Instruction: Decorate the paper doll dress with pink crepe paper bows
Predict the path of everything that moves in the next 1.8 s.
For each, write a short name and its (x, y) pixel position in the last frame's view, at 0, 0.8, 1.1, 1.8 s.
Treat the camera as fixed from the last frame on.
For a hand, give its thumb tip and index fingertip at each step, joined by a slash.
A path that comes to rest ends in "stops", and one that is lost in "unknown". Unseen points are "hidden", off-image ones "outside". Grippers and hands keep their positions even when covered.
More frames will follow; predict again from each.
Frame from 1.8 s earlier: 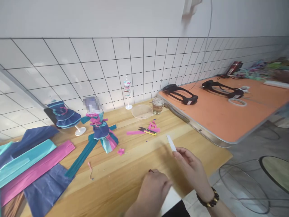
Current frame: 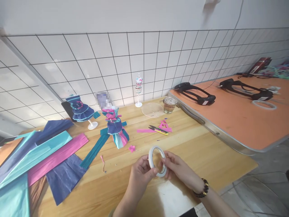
white tape roll: (158, 161) (149, 157) (147, 158) (147, 156)
left hand: (159, 169)/(156, 159) (149, 161)/(149, 164) (143, 157)/(144, 161) (146, 159)/(148, 158)
right hand: (161, 158)/(159, 159) (148, 161)/(149, 172) (154, 157)/(151, 159) (152, 167)/(146, 158)

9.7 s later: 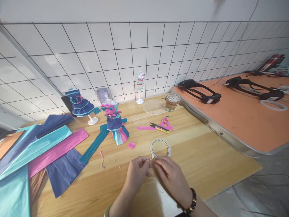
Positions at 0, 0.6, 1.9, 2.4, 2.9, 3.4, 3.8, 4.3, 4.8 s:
left hand: (150, 160)/(153, 165) (152, 164)/(158, 160) (152, 164)/(158, 160) (152, 164)/(159, 162) (151, 163)/(156, 164) (152, 164)/(157, 168) stops

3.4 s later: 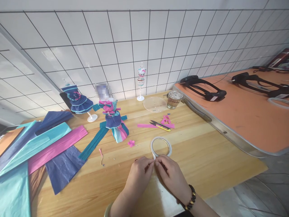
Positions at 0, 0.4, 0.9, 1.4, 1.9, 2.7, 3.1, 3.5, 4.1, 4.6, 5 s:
left hand: (152, 163)/(158, 167) (151, 164)/(156, 169) (152, 164)/(156, 168) (152, 163)/(157, 168) (153, 164)/(157, 170) (153, 164)/(157, 168) (152, 163)/(157, 167) (151, 164)/(155, 169) (153, 165)/(156, 169) (151, 163)/(153, 168) (150, 162)/(150, 160)
right hand: (158, 162)/(155, 167) (157, 163)/(155, 168) (157, 163)/(155, 168) (157, 163)/(155, 168) (158, 163)/(155, 167) (158, 163)/(156, 168) (158, 163)/(156, 167) (158, 164)/(156, 168) (158, 165)/(157, 170) (161, 166)/(160, 172) (160, 164)/(160, 169)

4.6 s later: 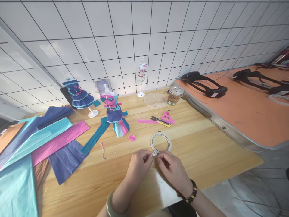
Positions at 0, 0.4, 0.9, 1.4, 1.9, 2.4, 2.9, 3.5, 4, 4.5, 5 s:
left hand: (150, 156)/(153, 160) (150, 155)/(150, 153) (152, 160)/(155, 158) (154, 162)/(155, 168) (153, 160)/(154, 161) (149, 156)/(153, 153) (149, 161)/(157, 163) (153, 159)/(156, 163) (151, 158)/(155, 164) stops
right hand: (160, 159)/(159, 164) (160, 157)/(159, 162) (160, 156)/(160, 161) (160, 155)/(159, 160) (160, 155)/(159, 160) (160, 157)/(159, 161) (159, 158)/(158, 163) (159, 161)/(154, 163) (159, 165)/(152, 161) (166, 156)/(161, 150) (165, 149)/(160, 145)

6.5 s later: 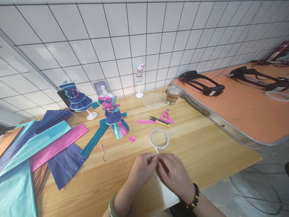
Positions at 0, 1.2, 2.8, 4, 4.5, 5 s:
yellow and black thread snips: (160, 121) (159, 120) (164, 158) (160, 154) (163, 156) (160, 158)
left hand: (155, 158)/(158, 167) (152, 158)/(154, 164) (152, 159)/(153, 165) (149, 162)/(150, 166) (148, 155)/(153, 156) (149, 154)/(148, 143)
right hand: (160, 163)/(155, 161) (162, 123)/(159, 123) (160, 153)/(165, 163) (159, 151)/(162, 160) (162, 150)/(164, 161) (160, 156)/(168, 166)

